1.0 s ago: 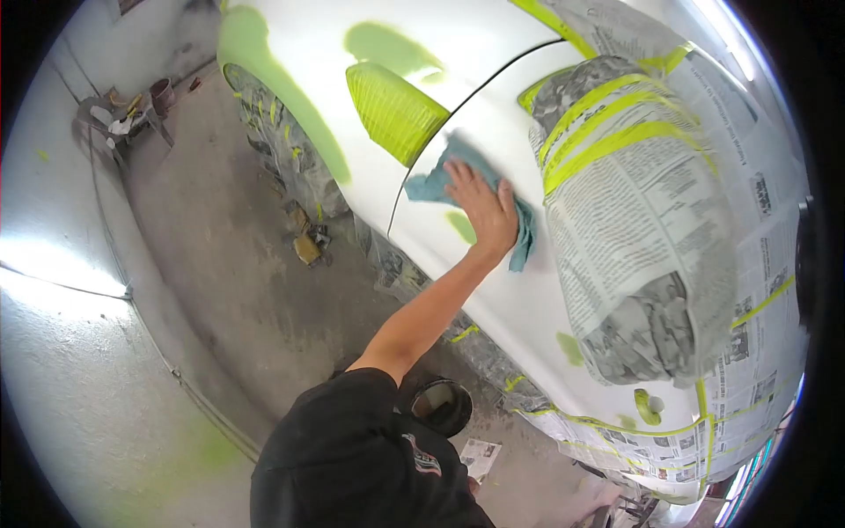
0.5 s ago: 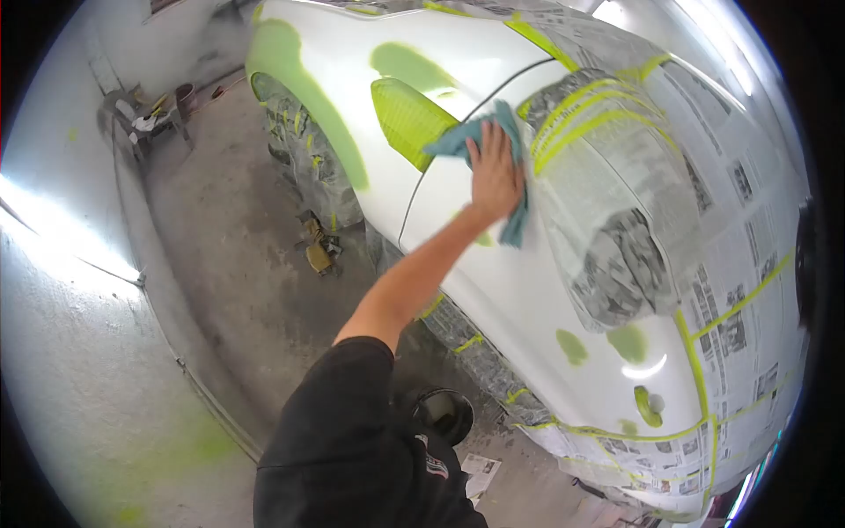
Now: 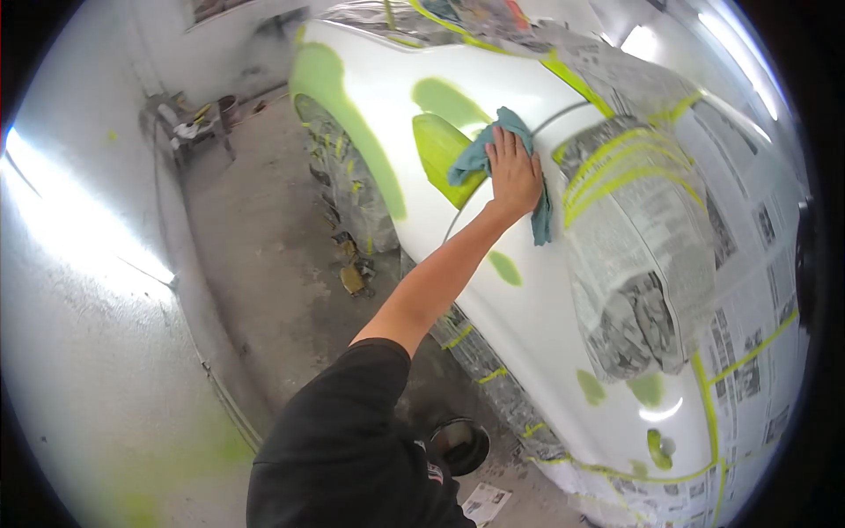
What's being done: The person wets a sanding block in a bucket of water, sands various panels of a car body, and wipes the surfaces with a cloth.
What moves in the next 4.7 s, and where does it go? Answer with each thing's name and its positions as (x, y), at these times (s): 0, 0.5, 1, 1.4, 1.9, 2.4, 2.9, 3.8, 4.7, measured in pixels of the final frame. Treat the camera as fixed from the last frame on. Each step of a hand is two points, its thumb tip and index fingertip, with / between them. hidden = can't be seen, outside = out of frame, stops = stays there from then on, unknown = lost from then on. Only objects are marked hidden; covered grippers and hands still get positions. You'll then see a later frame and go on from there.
teal cloth: (504, 164) (479, 98) (488, 73) (462, 69) (515, 97) (415, 81) (412, 79) (423, 91) (305, 27)
left hand: (537, 152)/(511, 128) (515, 82)/(489, 62) (510, 83)/(506, 47) (496, 71)/(488, 44) (544, 104)/(530, 66) (439, 73)/(428, 55) (413, 97)/(410, 93) (410, 111)/(438, 93) (314, 22)/(313, 13)
right hand: (460, 472)/(457, 476) (450, 468)/(446, 472) (411, 414)/(407, 420) (384, 430)/(383, 434) (393, 429)/(382, 432) (369, 429)/(377, 433) (321, 367)/(319, 372) (315, 353)/(314, 359) (266, 272)/(262, 279)

